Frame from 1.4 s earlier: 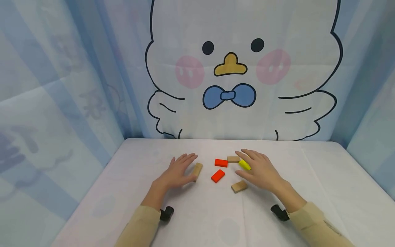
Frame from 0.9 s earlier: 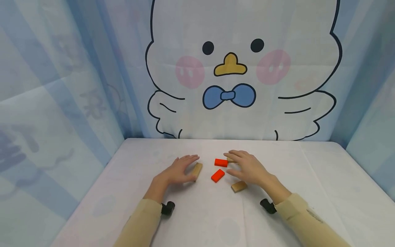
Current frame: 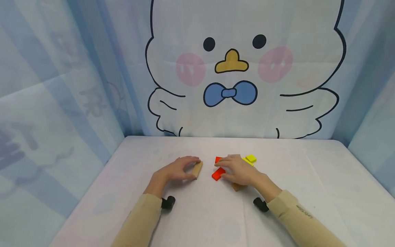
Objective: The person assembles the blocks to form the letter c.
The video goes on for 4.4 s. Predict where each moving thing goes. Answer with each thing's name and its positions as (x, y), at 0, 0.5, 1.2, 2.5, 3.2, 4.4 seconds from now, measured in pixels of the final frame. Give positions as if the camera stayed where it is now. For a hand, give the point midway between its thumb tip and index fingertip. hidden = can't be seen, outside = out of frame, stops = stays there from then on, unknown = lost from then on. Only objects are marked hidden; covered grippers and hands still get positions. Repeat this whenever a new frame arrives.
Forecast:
long plain wooden block: (197, 169) (199, 168) (203, 168) (210, 169) stops
red rectangular block: (218, 174) (218, 175) (221, 176) (223, 179) (223, 180) (223, 183)
left hand: (199, 168) (201, 167) (205, 166) (212, 167) stops
right hand: (219, 170) (221, 174) (225, 175) (224, 178) (224, 179) (223, 182)

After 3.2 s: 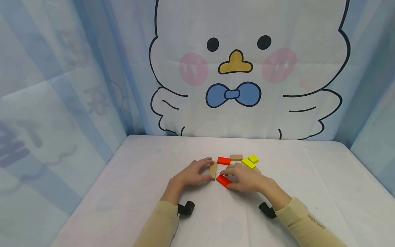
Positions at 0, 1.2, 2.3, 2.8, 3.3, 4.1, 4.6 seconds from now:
right hand: (225, 181) (225, 184) (223, 188) (223, 188) unknown

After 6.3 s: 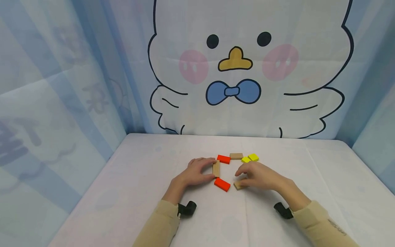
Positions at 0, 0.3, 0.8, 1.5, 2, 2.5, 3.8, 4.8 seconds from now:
right hand: (238, 180) (238, 183) (234, 188) (243, 183) (245, 187) (243, 189) (239, 192) (240, 190)

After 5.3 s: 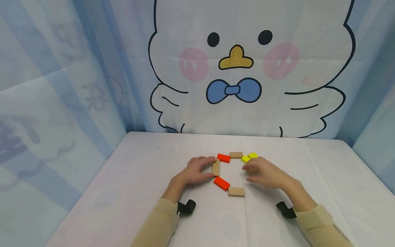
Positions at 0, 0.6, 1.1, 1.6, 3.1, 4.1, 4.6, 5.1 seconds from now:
plain wooden block: hidden (253, 171) (253, 174) (253, 179) (252, 190) stops
right hand: (246, 174) (250, 172) (252, 175) (251, 180) (251, 191) (249, 189) (249, 187) (248, 174)

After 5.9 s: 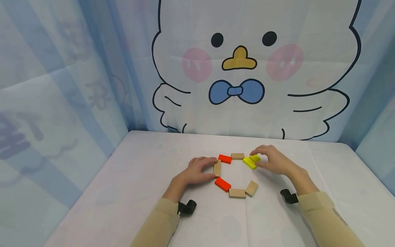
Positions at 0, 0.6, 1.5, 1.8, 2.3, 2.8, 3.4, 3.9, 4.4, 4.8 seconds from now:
small yellow block: (255, 158) (255, 158) (255, 158) (256, 158) (258, 159) (256, 164) (254, 171) (254, 174) stops
right hand: (254, 159) (254, 157) (254, 158) (256, 157) (257, 158) (256, 163) (253, 171) (252, 174) stops

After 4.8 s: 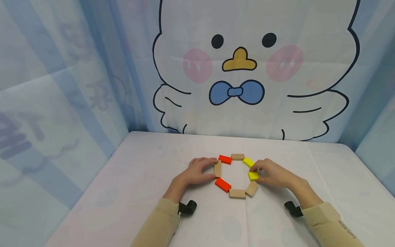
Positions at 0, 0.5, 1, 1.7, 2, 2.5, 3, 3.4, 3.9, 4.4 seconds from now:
right hand: (253, 176) (253, 177) (253, 176) (253, 166) (248, 162) (241, 155) (233, 154) (230, 155) (226, 158) (225, 159)

